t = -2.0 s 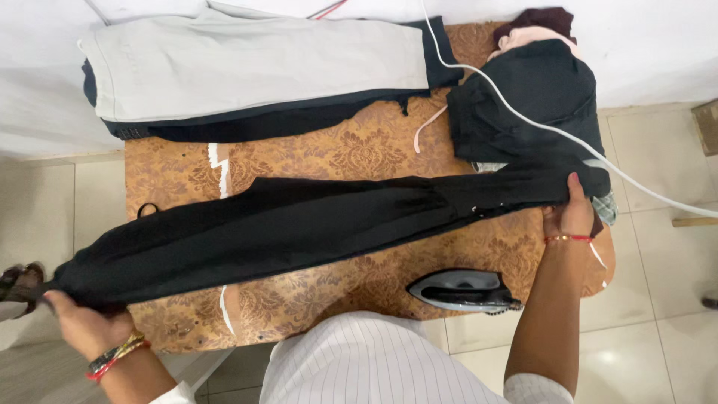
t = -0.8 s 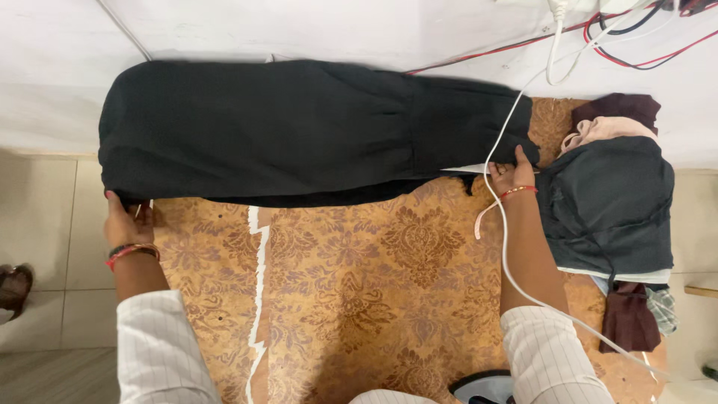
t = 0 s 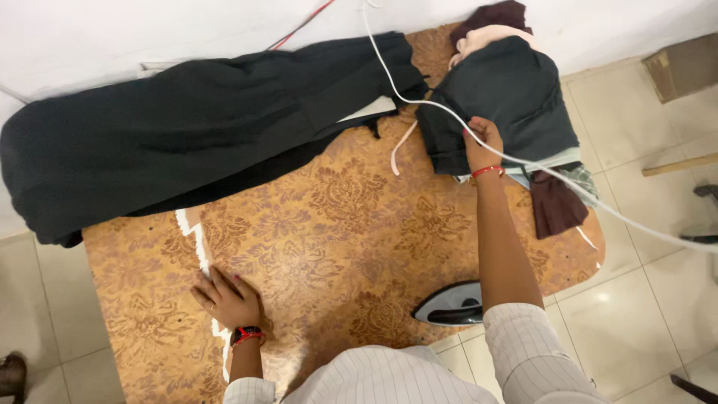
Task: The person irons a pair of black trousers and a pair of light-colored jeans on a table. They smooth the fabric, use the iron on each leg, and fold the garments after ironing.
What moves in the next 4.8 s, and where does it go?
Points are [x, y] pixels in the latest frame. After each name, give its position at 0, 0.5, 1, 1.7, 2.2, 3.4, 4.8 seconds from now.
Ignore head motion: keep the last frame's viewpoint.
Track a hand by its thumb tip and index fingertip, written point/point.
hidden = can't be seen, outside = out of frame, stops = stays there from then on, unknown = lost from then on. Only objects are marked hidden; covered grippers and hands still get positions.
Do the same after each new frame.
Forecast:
black drawstring trousers: [503, 107] [531, 113] [658, 207] [334, 274] [314, 266] [332, 269] [310, 230]
grey and black iron: [452, 306] [452, 306] [452, 306] [452, 306] [452, 306] [452, 306] [332, 302]
left hand: [235, 276]/[211, 266] [298, 274]/[285, 261] [401, 277]/[387, 242] [202, 325]/[205, 313] [235, 322]/[240, 323] [229, 332]/[203, 331] [157, 212]/[111, 217]
right hand: [462, 131]/[471, 118] [503, 142]/[509, 136] [499, 231]/[496, 218] [437, 271]/[450, 245] [386, 290]/[400, 285] [497, 221]/[510, 196] [327, 313]/[335, 295]

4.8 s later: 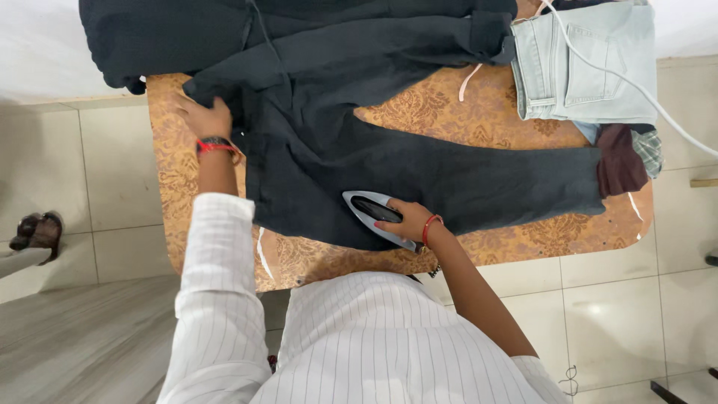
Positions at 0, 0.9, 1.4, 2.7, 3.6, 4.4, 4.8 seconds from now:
black drawstring trousers: [353, 157] [334, 167] [334, 167] [334, 167] [334, 167] [334, 167] [341, 201]
grey and black iron: [384, 219] [369, 215] [459, 213] [474, 194] [588, 214] [591, 213] [599, 206]
left hand: [219, 95]/[175, 89] [288, 167]/[289, 158] [293, 131]/[289, 107] [279, 211]/[260, 191] [379, 203]/[361, 180] [406, 220]/[398, 193] [385, 254]/[381, 230]
right hand: [377, 228]/[384, 215] [364, 216]/[377, 212] [465, 202]/[474, 214] [461, 186]/[472, 194] [572, 195]/[582, 203] [585, 201]/[591, 209] [601, 191]/[615, 200]

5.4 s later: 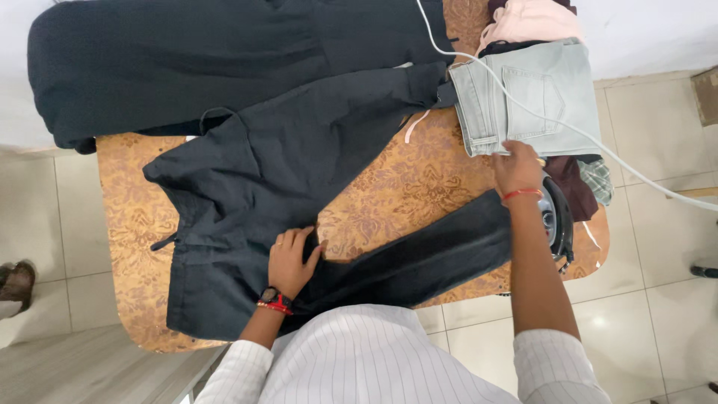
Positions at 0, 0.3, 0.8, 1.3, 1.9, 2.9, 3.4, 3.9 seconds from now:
black drawstring trousers: [301, 219] [292, 219] [315, 222] [310, 222] [317, 214] [300, 216] stops
grey and black iron: [556, 222] [556, 222] [556, 222] [539, 228] [296, 226] [253, 216] [387, 176] [347, 198]
left hand: [320, 250]/[311, 234] [299, 252]/[299, 233] [276, 285]/[275, 270] [273, 279]/[269, 268] [177, 254]/[170, 262] [216, 199]/[193, 178] [213, 199]/[194, 176] [269, 188]/[256, 165]
right hand: [494, 156]/[507, 147] [437, 117]/[444, 93] [559, 136]/[567, 150] [540, 220]/[573, 220] [301, 222]/[313, 209] [253, 218]/[272, 202] [393, 164]/[405, 167] [341, 194]/[359, 184]

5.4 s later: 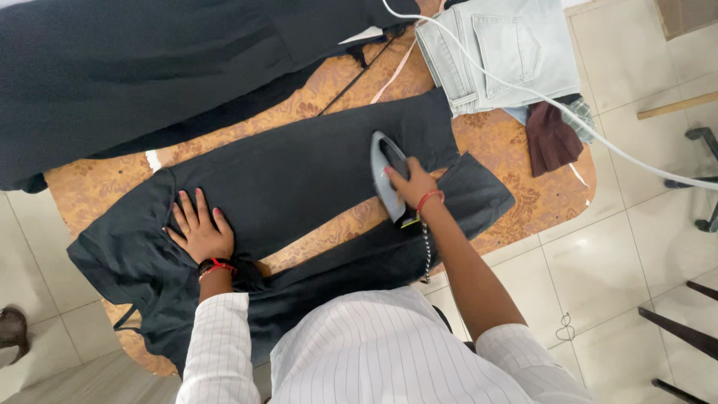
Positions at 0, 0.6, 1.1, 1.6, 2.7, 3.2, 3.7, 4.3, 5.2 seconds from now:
black drawstring trousers: [269, 230] [269, 230] [269, 230] [269, 230] [282, 266] [267, 248] [258, 202] [274, 212] [279, 227]
grey and black iron: [393, 180] [410, 176] [411, 157] [452, 175] [541, 191] stops
left hand: [216, 212]/[198, 191] [240, 201]/[218, 179] [275, 196]/[260, 173] [259, 205]/[243, 183] [192, 372]/[210, 371] [21, 375]/[23, 358] [103, 313]/[81, 323] [141, 308]/[146, 306] [147, 333]/[160, 330]
right hand: [389, 174]/[403, 169] [401, 168]/[419, 164] [407, 142]/[421, 145] [444, 168]/[460, 160] [490, 211]/[490, 224] [522, 166]/[527, 171] [444, 150]/[464, 146] [475, 160]/[484, 159] [447, 167]/[459, 169]

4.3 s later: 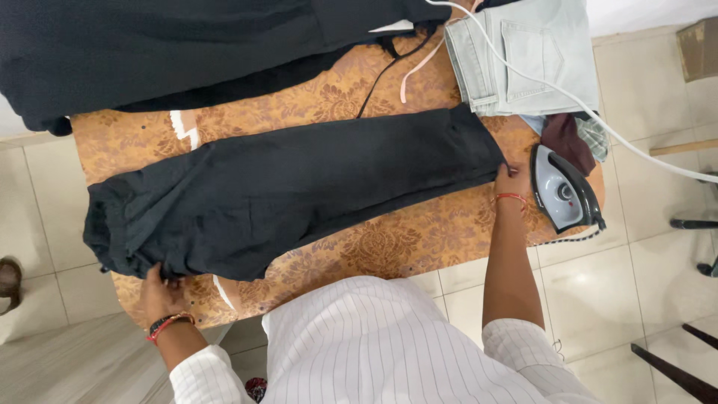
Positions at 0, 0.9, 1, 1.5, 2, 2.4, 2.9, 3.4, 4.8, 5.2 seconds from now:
black drawstring trousers: [292, 189] [302, 207] [302, 206] [316, 213] [331, 211] [332, 203] [321, 208] [330, 205] [284, 111] [323, 201]
left hand: [152, 263]/[157, 263] [156, 288]/[168, 288] [153, 288]/[164, 291] [163, 280]/[167, 283] [188, 270]/[153, 268] [190, 209]/[168, 213] [123, 211]/[118, 214] [129, 248]/[109, 238] [96, 195]/[86, 201] [83, 171]/[77, 177]
right hand: [498, 161]/[507, 161] [468, 165]/[480, 169] [479, 159]/[487, 167] [480, 185]/[497, 181] [468, 170]/[500, 149] [442, 179]/[467, 162] [492, 156]/[492, 133] [525, 150]/[531, 144] [573, 141]/[569, 134] [580, 135]/[575, 125]

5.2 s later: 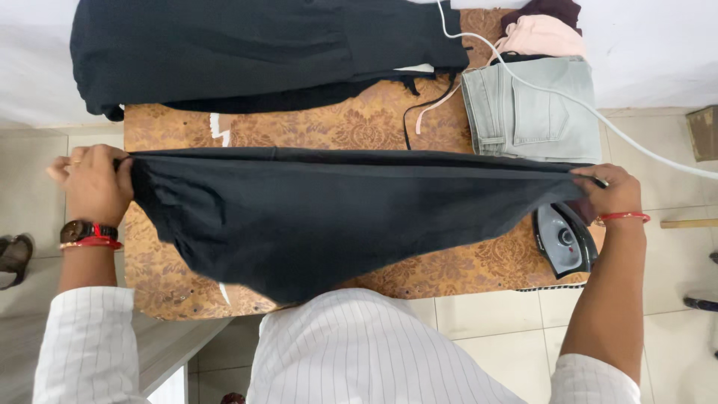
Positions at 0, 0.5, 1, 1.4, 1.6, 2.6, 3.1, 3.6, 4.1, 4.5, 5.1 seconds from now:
black drawstring trousers: [342, 213] [360, 182] [346, 212] stops
grey and black iron: [564, 239] [564, 239] [547, 258] [544, 280] [494, 257] [319, 219] [476, 205] [390, 231] [492, 231] [425, 255] [557, 251]
left hand: [124, 164]/[118, 169] [159, 249]/[165, 244] [200, 264]/[198, 251] [269, 262]/[267, 255] [272, 262]/[269, 252] [262, 204]/[245, 186] [259, 207]/[239, 187] [299, 226]/[287, 201] [303, 224]/[290, 199] [301, 223]/[288, 200] [236, 253]/[218, 235]
right hand: [583, 182]/[579, 172] [578, 209]/[567, 200] [553, 250]/[578, 254] [555, 260]/[560, 274] [507, 250]/[509, 253] [317, 221]/[331, 212] [485, 193]/[493, 200] [387, 231]/[403, 228] [482, 215]/[497, 224] [420, 249]/[438, 245] [564, 238]/[574, 251]

